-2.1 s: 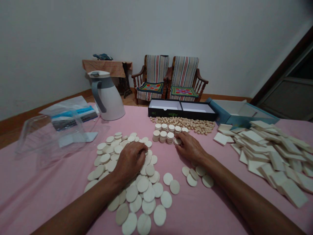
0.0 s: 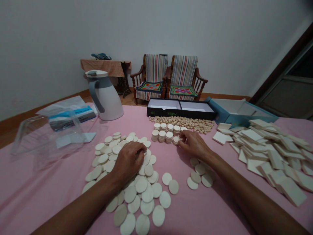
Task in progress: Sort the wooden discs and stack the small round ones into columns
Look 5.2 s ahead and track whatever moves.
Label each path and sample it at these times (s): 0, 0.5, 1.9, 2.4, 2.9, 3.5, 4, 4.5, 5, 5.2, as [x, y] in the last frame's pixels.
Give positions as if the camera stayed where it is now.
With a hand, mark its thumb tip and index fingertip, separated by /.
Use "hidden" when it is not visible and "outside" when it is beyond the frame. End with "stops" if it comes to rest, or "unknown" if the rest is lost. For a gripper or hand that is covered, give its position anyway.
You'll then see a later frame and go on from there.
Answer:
round wooden disc: [194, 161] [194, 161] [194, 161] [193, 161] [186, 154] [179, 137] stops
round wooden disc: hidden hidden hidden hidden hidden hidden hidden [194, 170] [179, 162] [179, 161]
round wooden disc: hidden hidden hidden hidden hidden hidden [203, 166] [188, 161] [173, 154] [173, 154]
round wooden disc: [200, 168] [200, 168] [200, 168] [200, 168] [200, 168] [200, 168] [200, 168] [186, 167] [168, 159] [168, 159]
right hand: [181, 142]/[181, 141] [184, 145]/[184, 149] [180, 141]/[178, 137] [194, 157]/[192, 155] [191, 160]/[185, 155] [182, 140]/[180, 136] [198, 154]/[194, 148] [198, 174]/[188, 163] [182, 167]/[183, 161] [183, 165]/[182, 160]

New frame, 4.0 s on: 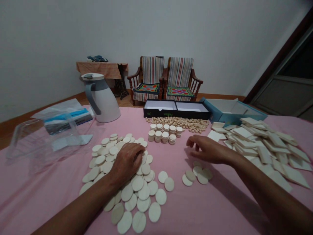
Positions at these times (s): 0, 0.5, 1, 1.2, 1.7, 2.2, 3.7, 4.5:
round wooden disc: hidden [189, 167] [174, 161] [175, 160] [173, 136] [172, 136] hidden hidden
round wooden disc: [198, 164] [183, 160] [169, 153] [169, 153] [169, 153] [169, 154] [173, 136] [173, 135]
round wooden disc: [198, 170] [181, 165] [164, 158] [164, 158] [164, 158] [164, 158] [164, 158] [182, 142]
right hand: [193, 153]/[189, 147] [192, 172]/[183, 161] [178, 166]/[178, 160] [178, 163]/[178, 159] [176, 139]/[175, 135] [174, 157]/[167, 158] [175, 141]/[172, 140] [182, 147]/[182, 144]

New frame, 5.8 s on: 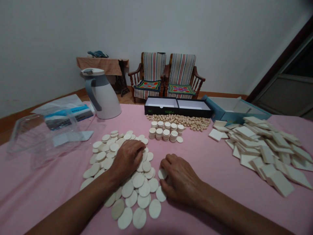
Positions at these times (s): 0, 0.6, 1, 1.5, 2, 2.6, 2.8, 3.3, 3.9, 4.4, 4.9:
round wooden disc: [162, 174] [182, 139] [180, 139] [180, 139] [180, 139] hidden hidden hidden hidden hidden hidden
round wooden disc: [170, 182] [170, 182] [170, 182] [172, 182] [184, 139] [181, 138] stops
darker round wooden disc: [192, 178] [192, 178] [192, 178] [192, 178] [192, 178] [192, 178] [192, 178] [192, 178] [192, 178] [191, 176] [188, 159]
right hand: [164, 182]/[163, 175] [185, 142]/[183, 137] [182, 160]/[177, 158] [184, 184]/[169, 185] [184, 141]/[184, 138] [183, 142]/[182, 136] [183, 142]/[182, 136] [185, 144]/[181, 136] [181, 142]/[178, 136] [196, 183]/[192, 171] [193, 158]/[187, 153]

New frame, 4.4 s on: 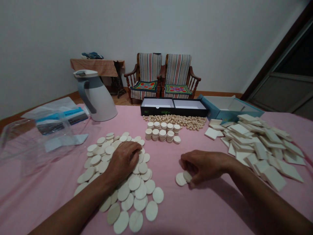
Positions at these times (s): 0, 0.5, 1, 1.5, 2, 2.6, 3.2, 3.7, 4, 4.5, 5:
darker round wooden disc: [188, 176] [184, 159] [183, 148] [182, 136] [178, 136] [177, 137] hidden hidden hidden hidden hidden
round wooden disc: [181, 179] [181, 179] [181, 179] [181, 179] [181, 179] [180, 180] [182, 137] [177, 138] [178, 137] [178, 137] hidden
round wooden disc: [182, 177] [182, 177] [182, 177] [182, 177] [182, 177] [182, 177] [182, 177] [182, 177] [182, 177] [179, 152] [179, 136]
right hand: [192, 183]/[188, 170] [189, 157]/[184, 153] [184, 151]/[183, 148] [181, 139]/[179, 134] [175, 141]/[179, 137] [188, 191]/[177, 176] [180, 141]/[183, 138] [178, 136]/[184, 136] [191, 176]/[183, 168] [184, 157]/[181, 152] [181, 138]/[182, 134]

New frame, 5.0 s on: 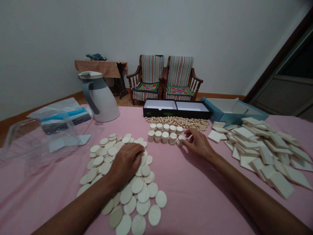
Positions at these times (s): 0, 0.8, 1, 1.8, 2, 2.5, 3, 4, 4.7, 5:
round wooden disc: [149, 160] [149, 160] [149, 160] [149, 160] [149, 160] [150, 163] [165, 156] [181, 138] hidden hidden
round wooden disc: hidden hidden hidden hidden hidden [142, 172] [142, 172] [142, 172] [182, 134] [182, 135]
right hand: [183, 140]/[185, 136] [186, 142]/[183, 138] [179, 155]/[176, 155] [160, 174]/[152, 170] [160, 172]/[147, 162] [157, 172]/[149, 170] [170, 160]/[166, 156] [163, 170]/[154, 165] [179, 139]/[181, 135] [180, 138]/[184, 136]

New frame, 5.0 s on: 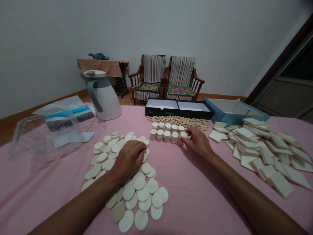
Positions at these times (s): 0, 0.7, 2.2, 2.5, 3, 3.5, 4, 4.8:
bunch of loose wooden discs: [141, 193] [141, 193] [141, 193] [141, 193] [140, 196] [141, 199] [173, 180] [186, 172]
left hand: [142, 151]/[147, 151] [142, 152]/[147, 151] [125, 133]/[126, 132] [122, 142]/[123, 138] [124, 204]/[135, 169] [142, 219]/[154, 174] [175, 189]/[178, 169] [146, 145]/[148, 142]
right hand: [182, 137]/[186, 135] [187, 139]/[188, 141] [190, 136]/[191, 143] [184, 137]/[187, 144] [160, 188]/[156, 175] [145, 213]/[140, 172] [179, 181]/[170, 163] [144, 213]/[140, 203]

